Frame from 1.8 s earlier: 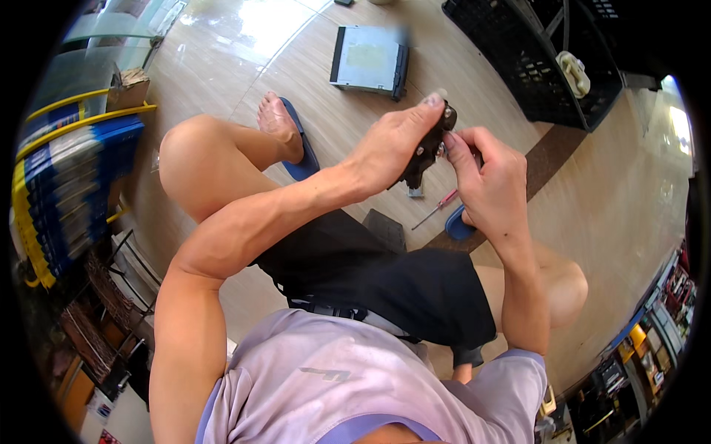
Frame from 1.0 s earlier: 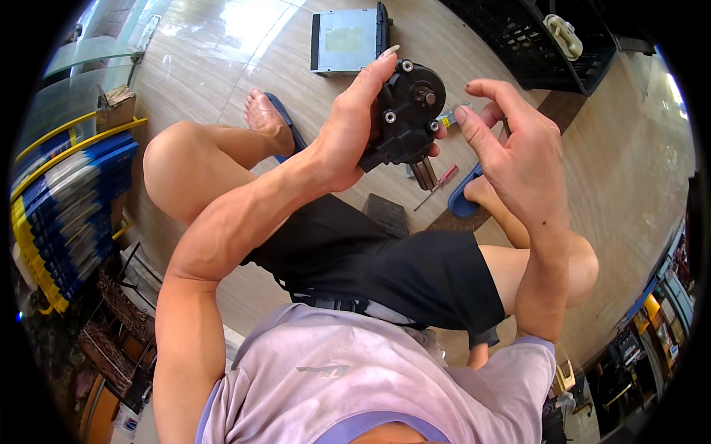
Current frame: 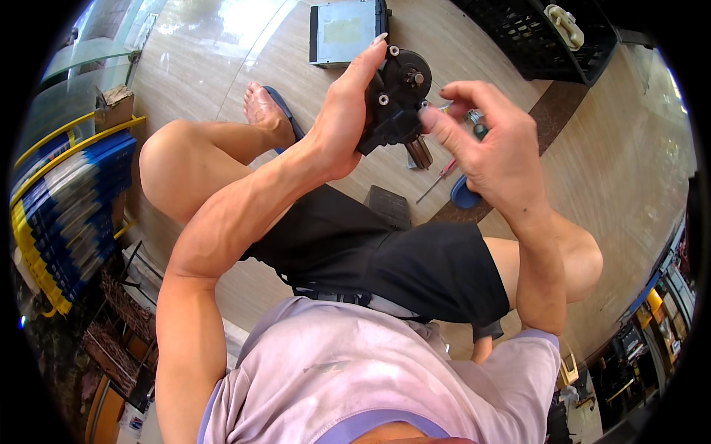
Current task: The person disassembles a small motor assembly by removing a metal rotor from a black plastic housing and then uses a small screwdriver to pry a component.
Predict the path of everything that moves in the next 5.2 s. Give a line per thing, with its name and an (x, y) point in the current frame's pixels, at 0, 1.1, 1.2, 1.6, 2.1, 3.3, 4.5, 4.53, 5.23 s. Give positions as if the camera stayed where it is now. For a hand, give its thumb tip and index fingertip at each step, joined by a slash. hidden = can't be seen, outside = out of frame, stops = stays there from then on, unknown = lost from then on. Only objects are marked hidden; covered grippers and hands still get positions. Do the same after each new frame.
black plastic motor gear housing: (397, 100) (438, 116) (430, 122) (401, 108) (386, 117) stops
small green-handled screwdriver: (479, 129) hidden hidden hidden hidden (554, 96) (513, 81) stops
left hand: (368, 43)/(425, 77) (344, 72)/(326, 58) (328, 73)/(309, 52) (316, 64)/(300, 45) (338, 53)/(326, 32) (321, 27)/(315, 6) (323, 72)/(318, 53) (322, 73)/(317, 53) (318, 67)/(315, 49)
right hand: (428, 121)/(448, 89) (445, 135)/(449, 133) (442, 139)/(445, 140) (402, 128)/(410, 126) (385, 140)/(391, 139) (553, 107)/(545, 94) (511, 90)/(507, 88) (511, 89)/(507, 87) (519, 95)/(510, 87)

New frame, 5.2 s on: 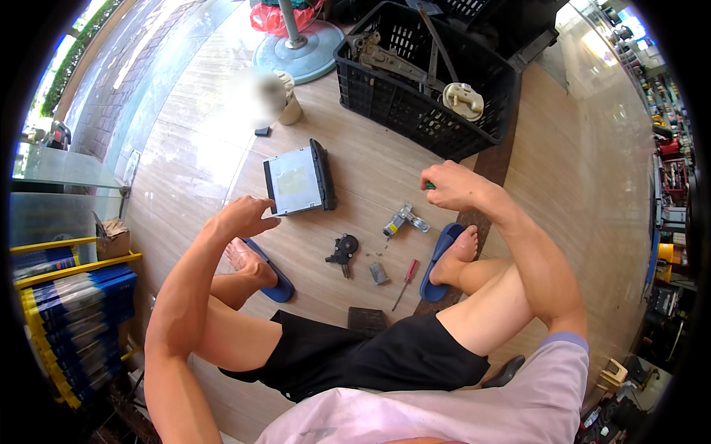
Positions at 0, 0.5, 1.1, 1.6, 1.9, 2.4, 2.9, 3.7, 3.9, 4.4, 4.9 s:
small green-handled screwdriver: (429, 185) (431, 188) (439, 178) (465, 157) (498, 134) (482, 154) (450, 180) (417, 205) (415, 210) stops
right hand: (435, 195)/(429, 190) (436, 197)/(429, 193) (439, 188)/(436, 180) (462, 157)/(466, 154) (498, 131)/(503, 127) (481, 152)/(485, 149) (450, 180)/(454, 176) (420, 206)/(426, 196) stops

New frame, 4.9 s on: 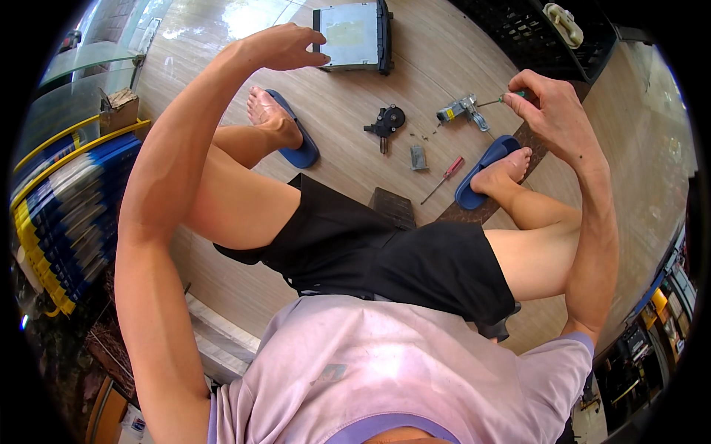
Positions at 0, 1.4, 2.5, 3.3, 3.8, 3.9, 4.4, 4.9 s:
small green-handled screwdriver: (507, 98) hidden (513, 114) (519, 111) (519, 111) (519, 110) (521, 112) (524, 116)
left hand: (327, 57)/(321, 41) (328, 66)/(323, 45) (333, 76)/(328, 58) stops
right hand: (512, 95)/(519, 93) (513, 119)/(520, 105) (510, 123)/(524, 121) (514, 122)/(525, 115) stops

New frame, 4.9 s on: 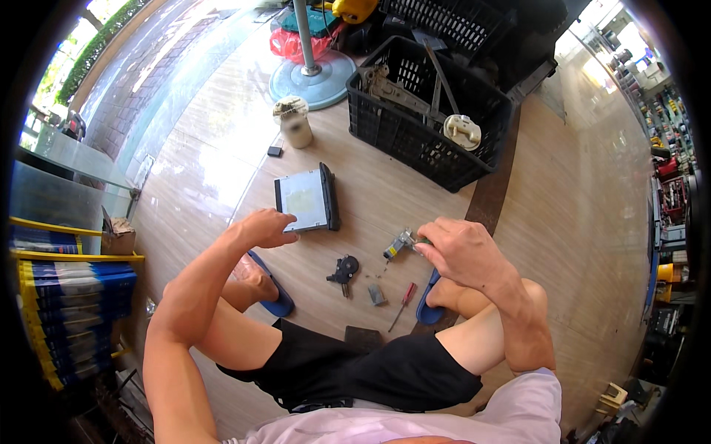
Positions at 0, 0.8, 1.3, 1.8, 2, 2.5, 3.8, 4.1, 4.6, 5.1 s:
small green-handled screwdriver: (424, 241) (420, 242) (421, 243) (424, 244) (424, 244) (422, 245) (417, 248) (412, 253) hidden hidden
right hand: (422, 248)/(427, 239) (421, 249)/(429, 241) (421, 250)/(428, 240) (421, 251)/(429, 241) (421, 250)/(429, 241) (421, 250)/(427, 241) (433, 239)/(436, 230) (426, 243)/(428, 234) (410, 280)/(419, 273) (393, 269)/(390, 274)

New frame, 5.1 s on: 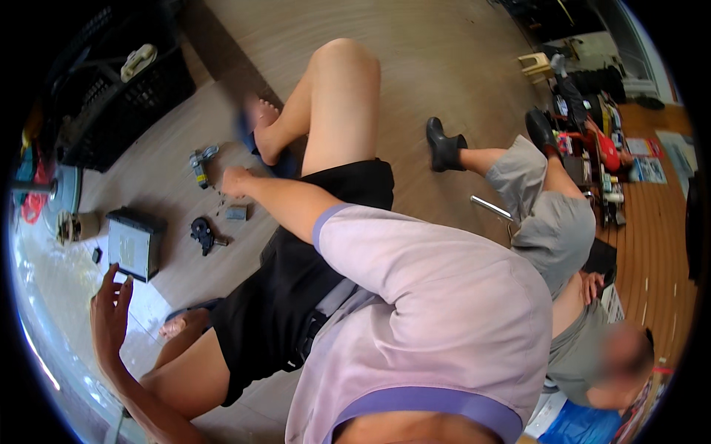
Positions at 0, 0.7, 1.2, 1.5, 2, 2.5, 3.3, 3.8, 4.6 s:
black car battery: (273, 256) (273, 256) (273, 256) (273, 253) (288, 262) (290, 291) (288, 285) (289, 289) (278, 291)
left hand: (125, 283)/(116, 265) (137, 299)/(123, 284) (138, 310)/(122, 306) (147, 333)/(126, 310) (155, 349)/(132, 309) (141, 354)/(128, 316) (148, 354)/(132, 321) (153, 350)/(136, 312) (146, 318)/(132, 301)
right hand: (228, 190)/(233, 195) (232, 186)/(233, 185) (257, 204)/(267, 201) (276, 244)/(296, 243) (293, 247)/(309, 257) (288, 292)/(298, 279) (291, 274)/(310, 257) (290, 279)/(319, 266) (254, 259)/(262, 240)

